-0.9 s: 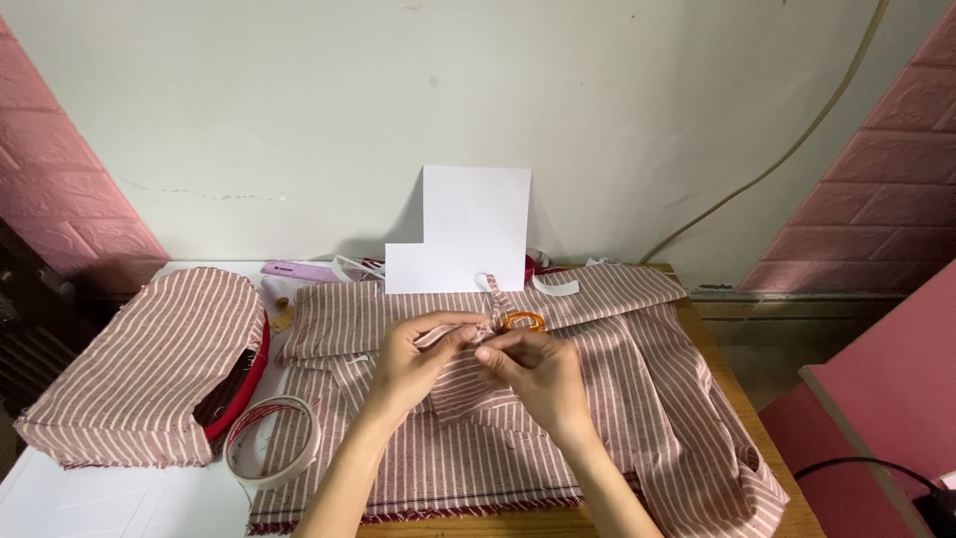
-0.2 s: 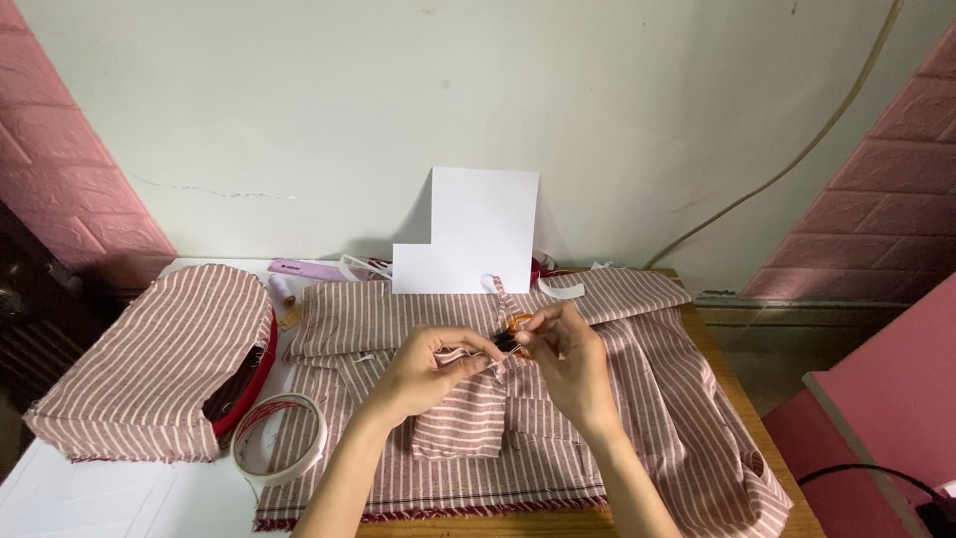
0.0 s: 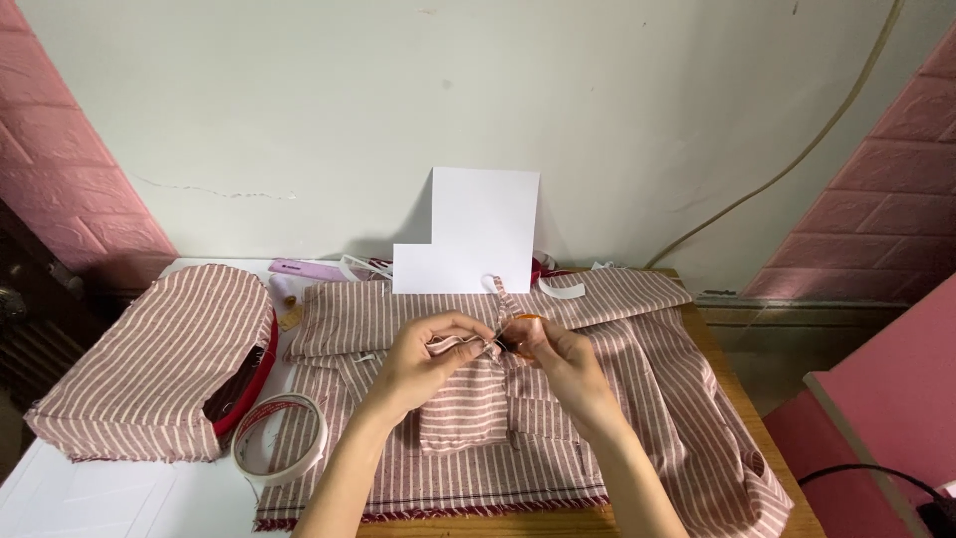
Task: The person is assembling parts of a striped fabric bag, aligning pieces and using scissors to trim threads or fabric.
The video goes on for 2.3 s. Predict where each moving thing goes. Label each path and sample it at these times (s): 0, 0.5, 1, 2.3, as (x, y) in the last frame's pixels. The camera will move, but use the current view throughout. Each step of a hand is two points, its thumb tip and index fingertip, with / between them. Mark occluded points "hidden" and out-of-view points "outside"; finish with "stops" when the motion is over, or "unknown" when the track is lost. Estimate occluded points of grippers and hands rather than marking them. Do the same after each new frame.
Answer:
small striped fabric pouch: (463, 399) (452, 399) (417, 437) (410, 431)
orange-handled scissors: (511, 336) (511, 336) (511, 336) (506, 457)
left hand: (480, 350)/(493, 331) (480, 358)/(483, 331) (459, 396)/(452, 367) (447, 382)/(446, 363)
right hand: (524, 326)/(503, 331) (654, 294)/(643, 304) (563, 360)/(565, 350) (520, 462)/(502, 519)

